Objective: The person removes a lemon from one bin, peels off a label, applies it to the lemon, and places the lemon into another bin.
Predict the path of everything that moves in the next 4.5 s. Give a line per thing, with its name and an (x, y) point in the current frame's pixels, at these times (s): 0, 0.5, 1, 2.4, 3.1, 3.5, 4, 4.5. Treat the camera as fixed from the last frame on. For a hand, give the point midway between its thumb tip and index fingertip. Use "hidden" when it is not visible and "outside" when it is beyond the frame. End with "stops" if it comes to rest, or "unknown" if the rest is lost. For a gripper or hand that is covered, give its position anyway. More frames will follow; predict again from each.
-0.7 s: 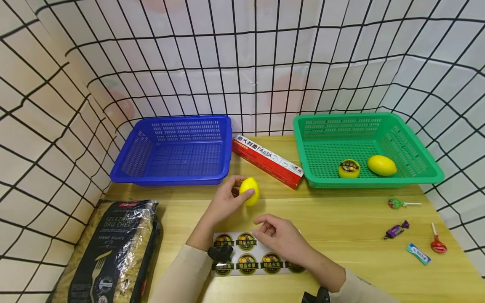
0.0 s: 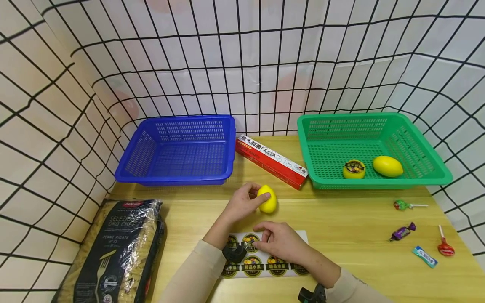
yellow lemon: (267, 199) (267, 199) (267, 199) (292, 201) stops
round black and gold label: (250, 242) (250, 242) (250, 242) (252, 244) (259, 236) (257, 236) (258, 236) (256, 227)
white sticker sheet: (264, 254) (264, 254) (264, 254) (265, 254) (272, 247) stops
left hand: (269, 192) (269, 191) (270, 188) (264, 196) (255, 231) stops
right hand: (256, 238) (254, 243) (254, 243) (257, 238) (263, 230) (263, 231) (266, 230) (267, 225)

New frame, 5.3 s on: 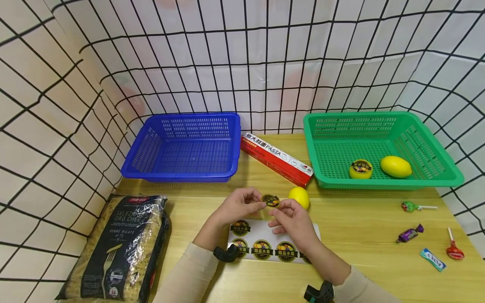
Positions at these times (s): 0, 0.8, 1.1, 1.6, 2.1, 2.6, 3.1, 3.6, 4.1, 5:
round black and gold label: (271, 200) (281, 205) (291, 200) (300, 194) stops
left hand: (267, 205) (277, 204) (285, 199) (294, 190) stops
right hand: (278, 208) (292, 202) (303, 197) (311, 192) stops

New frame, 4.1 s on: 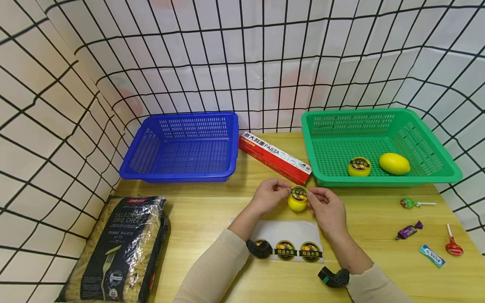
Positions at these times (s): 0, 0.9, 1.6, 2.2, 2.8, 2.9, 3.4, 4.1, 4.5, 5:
yellow lemon: (297, 199) (297, 199) (297, 199) (296, 198) (292, 200) (291, 199) (287, 199) (284, 201) (283, 198) (282, 197)
round black and gold label: (299, 194) (299, 194) (299, 194) (297, 196) (295, 199) (294, 199) (285, 203) (286, 206) (280, 201) (279, 200)
left hand: (294, 190) (293, 191) (294, 191) (293, 192) (290, 194) (288, 194) (286, 192) (287, 196) (283, 191) (282, 189)
right hand: (310, 191) (311, 191) (310, 192) (308, 191) (292, 190) (286, 190) (288, 188) (294, 185) (284, 188) (286, 187)

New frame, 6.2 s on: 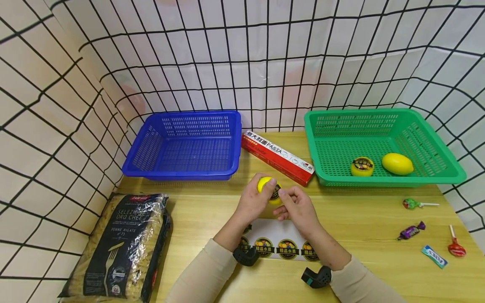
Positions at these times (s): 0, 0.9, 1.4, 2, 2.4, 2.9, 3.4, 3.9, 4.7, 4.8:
yellow lemon: (270, 190) (280, 201) (280, 204) (280, 204) (281, 202) (282, 202) (281, 202) (283, 201) (275, 196) (274, 194)
round black and gold label: (274, 192) (279, 201) (281, 205) (279, 205) (283, 205) (283, 203) (284, 203) (286, 202) (276, 196) (275, 194)
left hand: (278, 181) (280, 184) (283, 185) (283, 184) (288, 189) (285, 187) (285, 197) (288, 200) (280, 196) (279, 195)
right hand: (283, 194) (279, 197) (278, 196) (284, 194) (291, 191) (291, 191) (292, 191) (294, 193) (303, 193) (318, 189)

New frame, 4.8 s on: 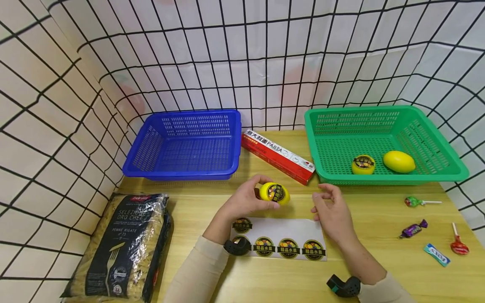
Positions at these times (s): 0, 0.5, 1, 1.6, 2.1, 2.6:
yellow lemon: (274, 194) (277, 185) (294, 175) (325, 157) (333, 152) (335, 153)
round black and gold label: (276, 193) (279, 183) (295, 173) (327, 155) (338, 151) (341, 151)
left hand: (279, 194) (281, 185) (296, 175) (326, 158) (336, 152) (339, 152)
right hand: (319, 188) (381, 173) stops

